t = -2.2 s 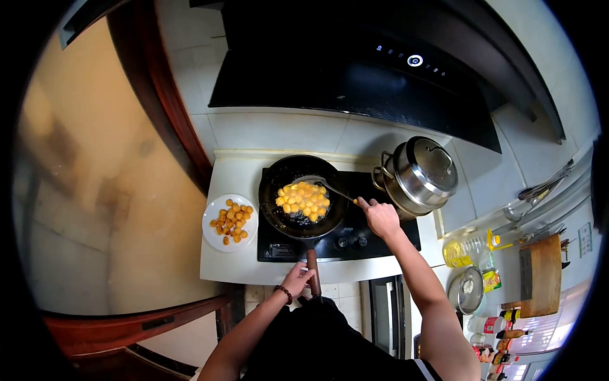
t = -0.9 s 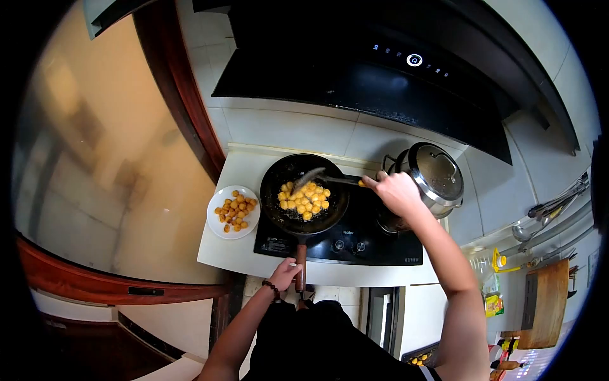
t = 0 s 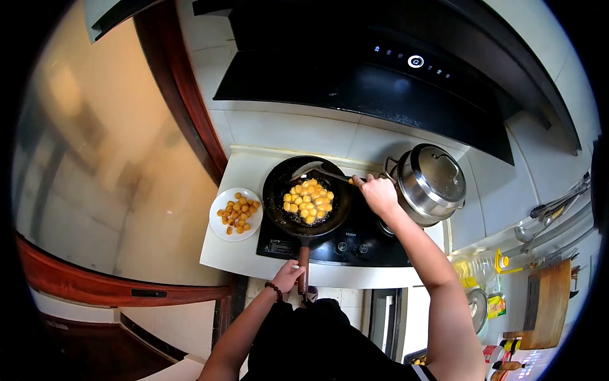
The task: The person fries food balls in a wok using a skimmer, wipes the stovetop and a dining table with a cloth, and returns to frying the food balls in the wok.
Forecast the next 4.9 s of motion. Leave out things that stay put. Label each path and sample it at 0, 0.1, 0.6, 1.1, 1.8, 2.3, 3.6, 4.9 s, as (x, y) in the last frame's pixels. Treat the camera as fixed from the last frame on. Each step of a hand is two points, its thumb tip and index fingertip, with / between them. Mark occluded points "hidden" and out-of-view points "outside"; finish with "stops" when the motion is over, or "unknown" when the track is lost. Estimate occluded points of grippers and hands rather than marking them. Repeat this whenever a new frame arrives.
metal skimmer with yellow handle: (329, 173) (329, 172) (342, 196) (343, 207) (343, 214) (333, 216) (455, 335) (449, 326)
left hand: (303, 265)/(301, 262) (304, 265)/(301, 262) (305, 266)/(302, 263) (305, 265)/(303, 265) (290, 264)/(292, 266) (284, 265)/(286, 266) (432, 352)/(430, 349) (420, 374)/(420, 372)
right hand: (367, 186)/(356, 174) (369, 189)/(359, 177) (364, 234)/(363, 215) (345, 248)/(352, 235) (333, 259)/(342, 246) (326, 263)/(335, 251) (431, 361)/(442, 358) outside

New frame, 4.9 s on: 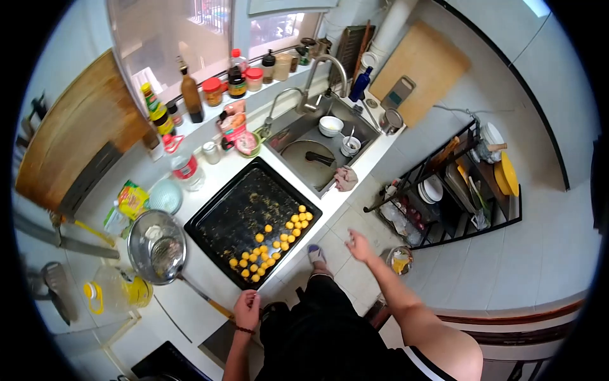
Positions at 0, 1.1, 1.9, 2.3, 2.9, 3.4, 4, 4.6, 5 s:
pink cleaning cloth: (344, 178) (367, 172) (312, 293) (184, 357) (183, 380) outside outside outside outside
left hand: (257, 292)/(254, 290) (335, 251)/(328, 255) (301, 351)/(300, 350) (277, 376)/(275, 377) (249, 379)/(251, 379) outside outside outside outside
right hand: (346, 240)/(349, 226) (364, 168)/(361, 159) (306, 289)/(298, 292) (180, 352)/(176, 351) (190, 378)/outside outside outside outside outside

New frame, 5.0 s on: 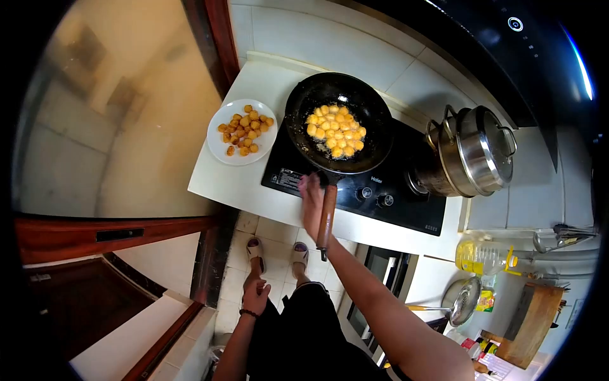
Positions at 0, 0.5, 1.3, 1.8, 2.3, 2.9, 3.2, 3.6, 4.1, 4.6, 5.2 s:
pink cleaning cloth: (307, 183) (210, 197) (321, 251) (426, 261) (414, 262) (152, 227) (167, 271) (328, 339) (453, 329) (467, 307) (390, 372)
left hand: (269, 284)/(264, 280) (234, 273)/(231, 268) (246, 279)/(244, 274) (296, 292)/(292, 287) (258, 282)/(254, 278) (201, 259)/(201, 254) (212, 242)/(217, 234) (304, 280)/(303, 278) (393, 292)/(391, 289) (360, 291)/(354, 289) (186, 313)/(195, 309)
right hand: (310, 199)/(308, 183) (252, 212)/(244, 198) (316, 239)/(313, 228) (368, 238)/(368, 227) (383, 243)/(388, 231) (197, 217)/(193, 211) (235, 244)/(230, 237) (321, 299)/(323, 291) (416, 301)/(418, 295) (438, 295)/(447, 289) (198, 325)/(190, 315)

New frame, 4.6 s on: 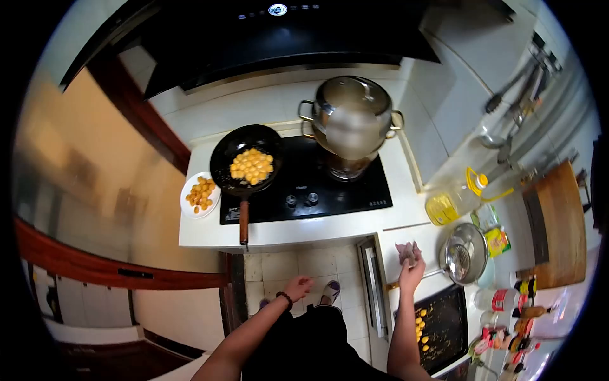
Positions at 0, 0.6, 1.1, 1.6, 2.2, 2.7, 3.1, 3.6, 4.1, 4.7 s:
pink cleaning cloth: (408, 252) (302, 331) hidden hidden hidden hidden hidden hidden hidden hidden
left hand: (312, 279)/(311, 280) (186, 326)/(194, 323) (145, 318)/(148, 316) (111, 268)/(115, 269) (104, 207)/(107, 210) (115, 167)/(118, 169) (133, 137)/(135, 141) (173, 75)/(173, 78) (175, 80)/(175, 82) (232, 26)/(232, 28)
right hand: (405, 258)/(413, 249) (191, 329)/(186, 324) (138, 320)/(136, 316) (116, 267)/(119, 263) (135, 254)/(140, 257) (142, 179)/(147, 183) (155, 148)/(159, 152) (176, 123)/(176, 128) (216, 41)/(218, 43) (238, 26)/(239, 28)

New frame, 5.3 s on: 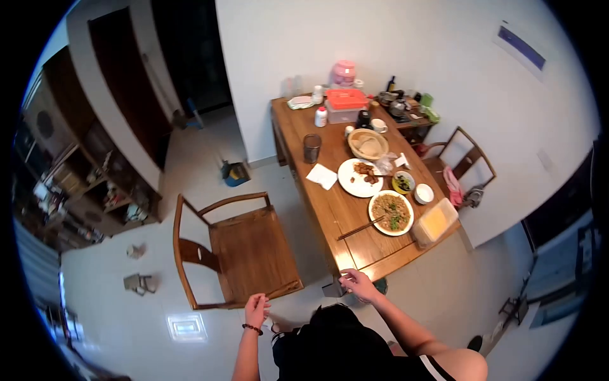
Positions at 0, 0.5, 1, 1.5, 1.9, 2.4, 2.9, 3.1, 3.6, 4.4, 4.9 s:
dark translucent drinking glass: (312, 148) (312, 148) (313, 144) (294, 145) (301, 140) (310, 145) stops
white paper tissue: (322, 176) (322, 176) (322, 176) (322, 176) (322, 176) (322, 176) (322, 176) (322, 176) (319, 182) (299, 123) (294, 132)
left hand: (263, 296)/(264, 295) (277, 212)/(276, 210) (286, 186)/(282, 184) (295, 130)/(284, 134) (305, 140)/(294, 133) (312, 148)/(300, 136) (309, 185)/(307, 187) (312, 187)/(315, 191) (301, 192)/(298, 197) (297, 162)/(290, 168) (297, 163)/(290, 168)
right hand: (341, 280)/(340, 272) (318, 189)/(332, 178) (307, 146)/(323, 136) (295, 141)/(305, 126) (297, 146)/(308, 132) (307, 149)/(315, 134) (320, 182)/(324, 174) (316, 181)/(319, 171) (324, 181)/(320, 177) (299, 128)/(296, 121) (298, 134)/(292, 131)

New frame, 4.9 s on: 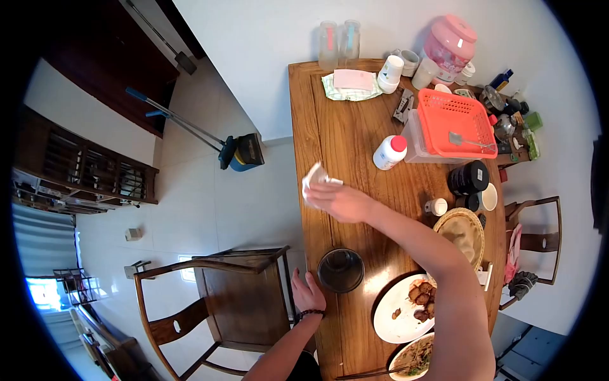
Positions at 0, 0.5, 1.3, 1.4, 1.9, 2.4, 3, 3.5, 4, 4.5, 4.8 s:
white paper tissue: (318, 185) (329, 155) (355, 210) stops
left hand: (308, 272)/(296, 267) (308, 272)/(296, 267) (231, 350)/(242, 344) (220, 367)/(230, 362) outside (126, 377)/(130, 375) (100, 303)/(105, 302) (88, 239)/(92, 241) (112, 179)/(117, 180) (166, 137)/(171, 141) (195, 112)/(200, 116)
right hand: (323, 202)/(312, 191) (341, 164)/(333, 156) (265, 379)/(261, 367) outside outside outside/(136, 379) (90, 313)/(91, 307) (86, 291)/(91, 286) (93, 233)/(100, 230) (116, 214)/(124, 214) (140, 210)/(148, 212)

